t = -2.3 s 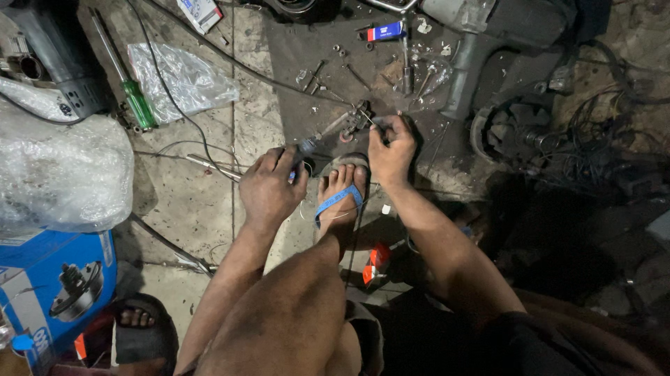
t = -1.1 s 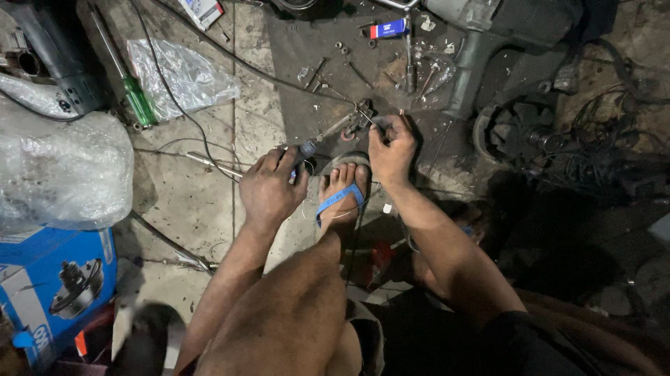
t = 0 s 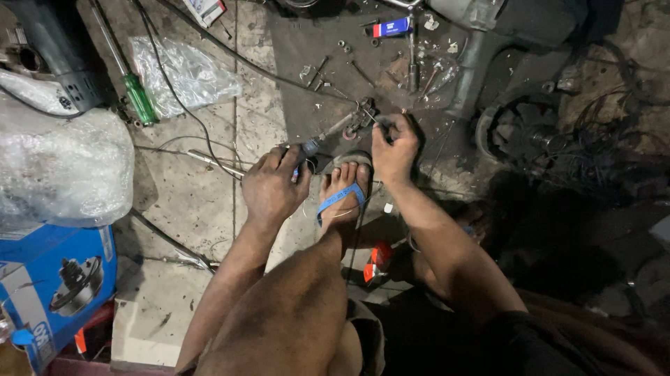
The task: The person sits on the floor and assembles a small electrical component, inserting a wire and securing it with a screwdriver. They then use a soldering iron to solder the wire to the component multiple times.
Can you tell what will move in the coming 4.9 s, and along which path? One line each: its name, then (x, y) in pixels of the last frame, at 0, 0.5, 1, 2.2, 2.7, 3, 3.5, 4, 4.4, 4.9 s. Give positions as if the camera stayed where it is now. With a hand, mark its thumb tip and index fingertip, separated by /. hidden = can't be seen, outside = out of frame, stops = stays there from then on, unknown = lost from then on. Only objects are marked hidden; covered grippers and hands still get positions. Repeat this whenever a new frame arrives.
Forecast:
soldering iron: (309, 147) (308, 147) (308, 148) (301, 147) (248, 131) (242, 144) stops
left hand: (307, 160)/(296, 143) (306, 160)/(296, 143) (308, 161)/(296, 142) (300, 159)/(289, 139) (252, 134)/(233, 118) (243, 144)/(225, 126) (241, 146)/(223, 129) (257, 144)/(235, 117) (284, 141)/(274, 120) (292, 146)/(283, 129)
right hand: (371, 104)/(377, 98) (375, 102)/(379, 97) (377, 101)/(381, 97) (381, 97)/(387, 92) (373, 108)/(387, 83) (339, 115)/(375, 79) (338, 123)/(383, 84) (332, 122)/(370, 77) (331, 129)/(369, 72) (333, 122)/(368, 76)

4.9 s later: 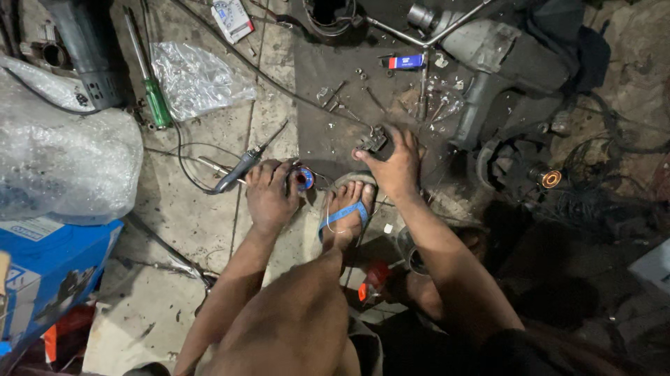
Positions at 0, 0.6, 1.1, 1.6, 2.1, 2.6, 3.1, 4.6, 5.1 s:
small dark electrical component: (374, 140) (434, 117) (464, 143) (437, 139) (417, 155) (423, 171) stops
carbon brush with copper wire: hidden hidden hidden hidden (377, 167) (515, 294) hidden hidden (498, 322)
left hand: (301, 163)/(294, 147) (340, 164)/(342, 144) (427, 160)/(430, 141) (395, 162)/(403, 137) (377, 157)/(374, 147) (508, 291)/(482, 233) (436, 293)/(456, 276) (483, 356)/(475, 307) (464, 357)/(484, 321)
right hand: (343, 144)/(378, 105) (432, 98)/(442, 88) (492, 90)/(469, 100) (414, 133)/(432, 94) (393, 159)/(429, 92) (510, 265)/(535, 220) (534, 275)/(558, 240) (548, 341)/(568, 323) (500, 349)/(509, 315)

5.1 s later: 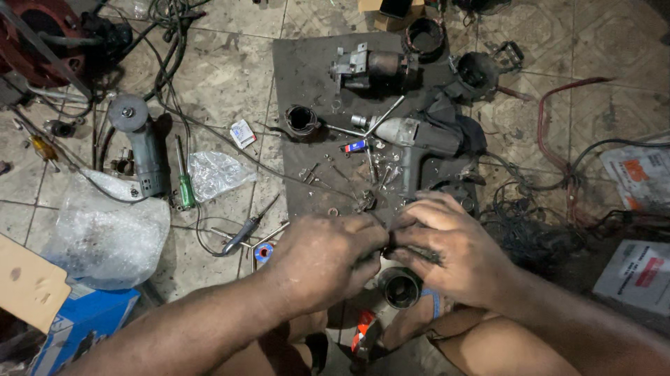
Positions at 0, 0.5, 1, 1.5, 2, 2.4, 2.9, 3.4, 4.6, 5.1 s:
small dark electrical component: (366, 201) (366, 201) (366, 201) (366, 201) (366, 201) (360, 200) (353, 200) (346, 199) (330, 169) (337, 173)
carbon brush with copper wire: (388, 242) (383, 244) (378, 245) (373, 246) (396, 212) (368, 192) (323, 178) (309, 203) hidden hidden
left hand: (374, 268)/(380, 242) (365, 277)/(375, 256) (375, 283)/(381, 254) (363, 250)/(367, 222) (393, 240)/(377, 244) (328, 219)/(346, 181) (311, 199)/(317, 172) (318, 202)/(308, 200) (328, 177)/(328, 172) (316, 177)/(315, 172)
right hand: (398, 264)/(393, 237) (401, 273)/(401, 247) (397, 275)/(401, 254) (399, 258)/(407, 237) (421, 196)/(418, 189) (387, 189)/(392, 171) (330, 197)/(345, 199) (362, 207)/(349, 186) (335, 183)/(332, 161) (344, 192)/(340, 174)

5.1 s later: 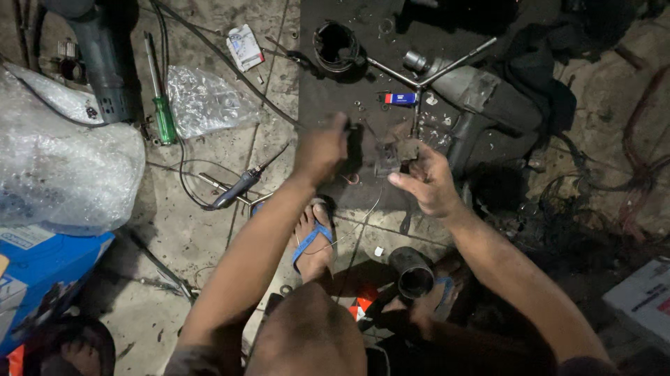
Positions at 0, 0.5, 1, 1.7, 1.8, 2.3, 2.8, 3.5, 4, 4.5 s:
small dark electrical component: (392, 158) (391, 160) (393, 164) (384, 171) (384, 171) (389, 170) (435, 158) (490, 285) (493, 302) (469, 303)
left hand: (347, 134)/(344, 125) (372, 155)/(367, 137) (374, 155)/(366, 141) (370, 156)/(363, 144) (370, 156)/(363, 145) (380, 172)/(376, 160) (332, 180)/(339, 160) unknown
right hand: (388, 174)/(386, 146) (383, 176)/(398, 145) (380, 179)/(391, 147) (382, 183)/(382, 153) (382, 183)/(382, 154) (380, 182)/(385, 151) (423, 178)/(431, 139) (502, 323)/(513, 273) (507, 332)/(525, 283) (490, 337)/(501, 294)

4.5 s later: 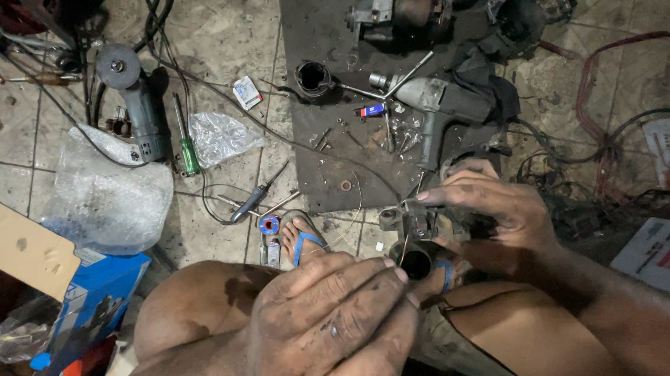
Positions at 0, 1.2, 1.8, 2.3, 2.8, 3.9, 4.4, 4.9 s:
small dark electrical component: (417, 220) (409, 220) (407, 223) (406, 223) (407, 226) (420, 231) (419, 233) (404, 232)
left hand: (384, 306)/(400, 292) (394, 321)/(406, 299) (390, 318)/(402, 301) (385, 305)/(393, 286) (411, 300)/(408, 296) (393, 293)/(403, 258) (374, 281)/(392, 242) (351, 279)/(377, 235)
right hand: (438, 244)/(432, 203) (436, 253)/(422, 205) (430, 252)/(418, 205) (433, 253)/(419, 203) (430, 258)/(420, 208) (432, 258)/(420, 210) (425, 257)/(430, 204) (409, 258)/(407, 204)

